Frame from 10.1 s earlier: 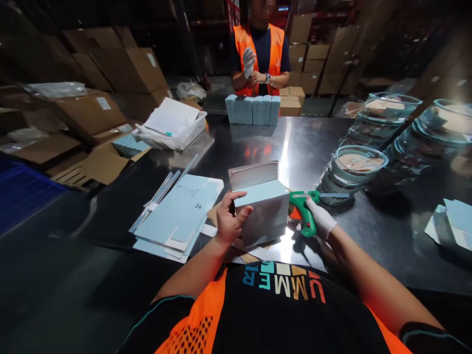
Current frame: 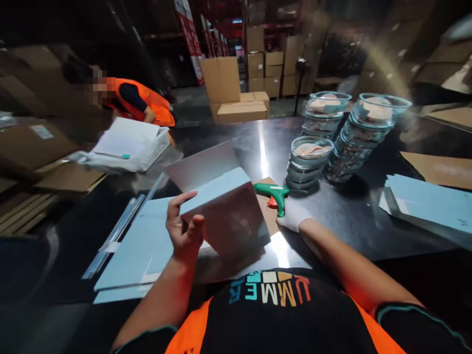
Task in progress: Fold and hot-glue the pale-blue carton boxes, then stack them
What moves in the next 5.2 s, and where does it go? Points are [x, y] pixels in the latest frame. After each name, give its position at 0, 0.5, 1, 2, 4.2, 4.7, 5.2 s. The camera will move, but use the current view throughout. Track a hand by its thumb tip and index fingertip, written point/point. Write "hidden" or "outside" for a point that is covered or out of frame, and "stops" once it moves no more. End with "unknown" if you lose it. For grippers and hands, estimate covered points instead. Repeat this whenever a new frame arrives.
pale-blue carton box: hidden [233, 218] [243, 210] [251, 214] [294, 145] [265, 209] [254, 209]
glass bowl with paper insert: [311, 153] [311, 153] [311, 153] [311, 153] hidden [260, 197] hidden

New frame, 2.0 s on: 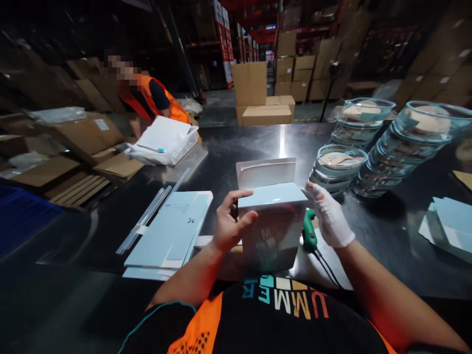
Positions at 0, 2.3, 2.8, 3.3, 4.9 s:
green hot glue gun: [309, 228] [309, 228] [309, 228] hidden [288, 221]
pale-blue carton box: [271, 221] [321, 154] [282, 216] [272, 216] [261, 217]
glass bowl with paper insert: [341, 161] hidden [278, 204] hidden hidden
left hand: [259, 213]/[251, 196] [288, 198]/[281, 174] [259, 244]/[252, 220] [261, 236]/[255, 217] [259, 220]/[250, 208]

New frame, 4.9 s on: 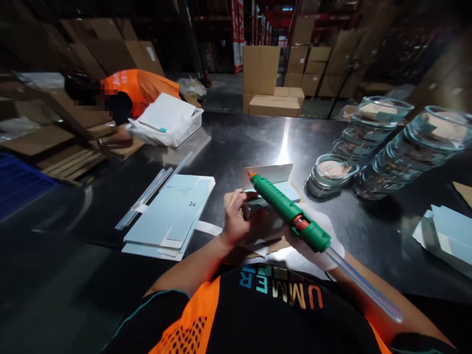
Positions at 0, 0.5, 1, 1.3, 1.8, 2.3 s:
green hot glue gun: [291, 213] [316, 203] [316, 211] stops
pale-blue carton box: [267, 206] [264, 207] [269, 217] stops
left hand: [265, 209]/[256, 197] [252, 202]/[247, 191] [256, 213]/[252, 201] [258, 220]/[249, 202] [261, 223]/[268, 209] [258, 228]/[248, 206]
right hand: [283, 224]/[282, 217] [307, 200]/[304, 206] [294, 199]/[291, 189] [281, 221]/[283, 197] [286, 223]/[281, 213] [297, 208]/[301, 186]

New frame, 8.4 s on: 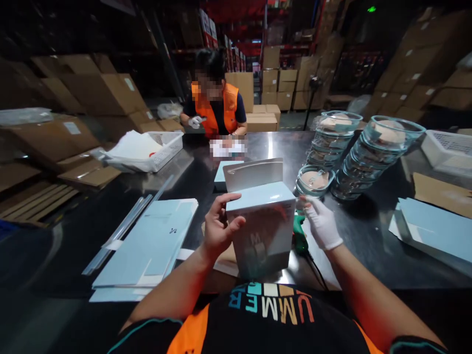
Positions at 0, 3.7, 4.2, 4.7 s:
green hot glue gun: [299, 234] hidden [293, 210] [295, 227]
pale-blue carton box: [262, 226] [256, 222] [252, 222] [252, 224]
left hand: [245, 218]/[239, 199] [249, 219]/[243, 209] [254, 223]/[245, 211] [241, 219]/[236, 208]

